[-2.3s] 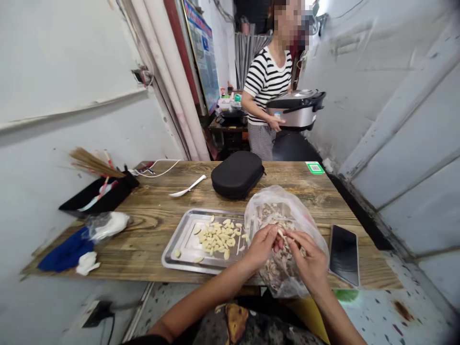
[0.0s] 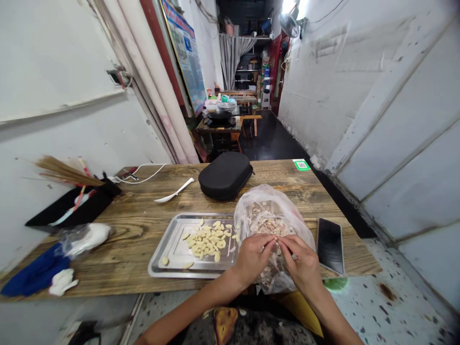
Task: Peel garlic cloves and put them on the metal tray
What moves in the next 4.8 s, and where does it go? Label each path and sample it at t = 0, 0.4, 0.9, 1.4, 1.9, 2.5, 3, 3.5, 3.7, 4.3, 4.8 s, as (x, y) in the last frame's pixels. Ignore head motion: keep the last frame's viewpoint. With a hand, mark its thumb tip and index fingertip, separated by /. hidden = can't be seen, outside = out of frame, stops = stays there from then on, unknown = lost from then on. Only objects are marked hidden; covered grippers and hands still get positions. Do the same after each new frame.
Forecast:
left hand: (274, 242)/(279, 238) (276, 243)/(281, 240) (275, 237)/(277, 237) (277, 240)/(280, 239) (279, 241)/(280, 236) (280, 243)/(282, 239) (278, 245)/(280, 248) (274, 240)/(275, 253) (275, 242)/(277, 253) (273, 240)/(277, 249) (277, 247)/(278, 255)
right hand: (282, 244)/(274, 238) (283, 244)/(277, 240) (287, 239)/(291, 252) (281, 243)/(279, 241) (285, 249)/(278, 243) (284, 247)/(279, 248) (280, 244)/(275, 242) (280, 242)/(278, 252) (282, 238)/(282, 252) (279, 243)/(275, 236) (282, 243)/(282, 254)

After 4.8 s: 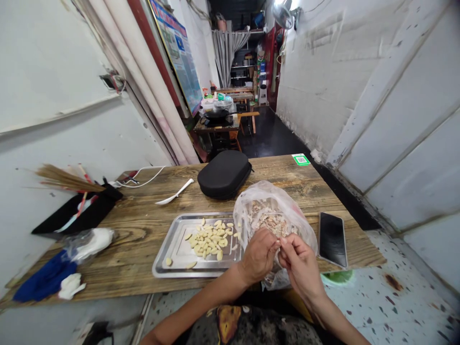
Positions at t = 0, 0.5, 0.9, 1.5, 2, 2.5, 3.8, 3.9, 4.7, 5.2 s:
left hand: (277, 244)/(279, 252) (261, 222)/(269, 231) (279, 237)/(278, 249) (271, 231)/(276, 247) (280, 239)/(283, 242) (284, 246)/(288, 246) (280, 245)/(286, 243) (281, 242)/(284, 243) (282, 239)/(282, 239) (282, 242)/(282, 240)
right hand: (283, 239)/(283, 251) (285, 236)/(279, 235) (283, 240)/(279, 243) (281, 240)/(277, 237) (286, 238)/(282, 243) (289, 241)/(290, 255) (289, 247)/(283, 242) (291, 242)/(287, 241) (289, 247)/(283, 243) (286, 248)/(282, 248)

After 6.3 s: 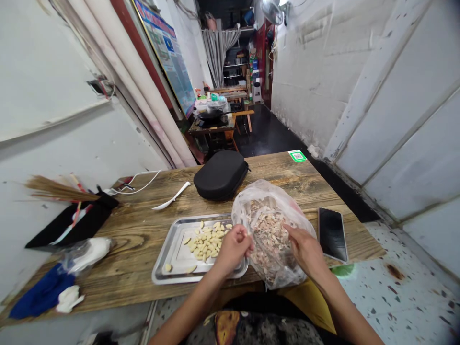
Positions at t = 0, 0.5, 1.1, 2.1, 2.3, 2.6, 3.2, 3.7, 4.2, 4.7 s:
garlic clove: (242, 235) (224, 230) hidden hidden hidden hidden hidden hidden hidden hidden
left hand: (254, 235)/(247, 238) (223, 230)/(229, 228) (262, 246)/(270, 243) (263, 252)/(271, 249) (265, 253)/(274, 251) (268, 253)/(276, 250) (268, 254)/(277, 252) (269, 255)/(277, 252) (266, 253)/(274, 251) (266, 243)/(275, 241)
right hand: (293, 237)/(283, 226) (295, 233)/(291, 234) (321, 234)/(346, 240) (347, 248)/(336, 235) (351, 230)/(357, 214) (368, 239)/(364, 227) (349, 241)/(343, 225) (353, 249)/(345, 233) (341, 252)/(338, 236) (296, 233)/(291, 232)

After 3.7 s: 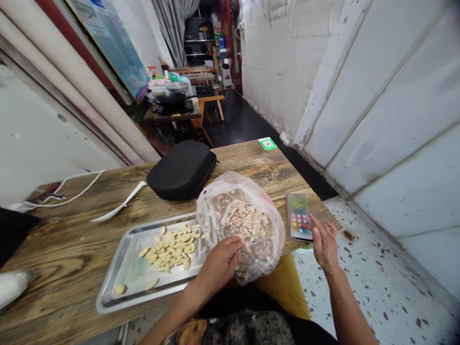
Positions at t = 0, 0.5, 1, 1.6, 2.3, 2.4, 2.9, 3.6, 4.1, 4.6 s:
left hand: (238, 251)/(247, 245) (235, 250)/(244, 245) (236, 239)/(245, 234) (248, 223)/(254, 223) (249, 220)/(252, 220) (248, 220)/(252, 219) (246, 221)/(250, 219) (243, 222)/(244, 226) (246, 222)/(249, 221) (246, 225)/(249, 227)
right hand: (316, 229)/(310, 215) (305, 235)/(302, 221) (266, 222)/(262, 222) (264, 223)/(261, 222) (252, 223)/(247, 218) (252, 224)/(247, 212) (251, 224)/(245, 220) (251, 224)/(247, 220) (254, 224)/(249, 219) (252, 228)/(246, 222)

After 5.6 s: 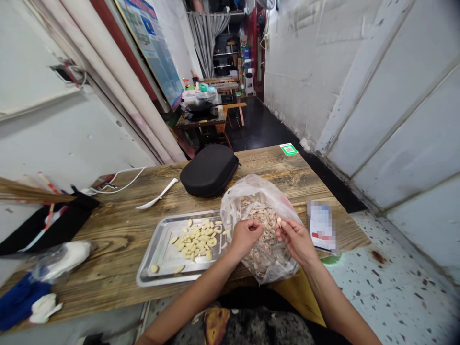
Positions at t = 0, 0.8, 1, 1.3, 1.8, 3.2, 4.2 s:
garlic clove: (279, 221) (270, 224) (270, 225) (268, 225) (278, 222) stops
left hand: (264, 227)/(264, 230) (268, 223)/(271, 225) (268, 224)/(272, 226) (267, 224)/(270, 227) (262, 223)/(265, 226) (270, 228)/(274, 226) (264, 224)/(264, 231)
right hand: (281, 223)/(278, 220) (276, 230)/(267, 222) (276, 230)/(267, 222) (274, 231)/(266, 223) (277, 224)/(275, 219) (278, 227)/(277, 225) (280, 228)/(277, 222)

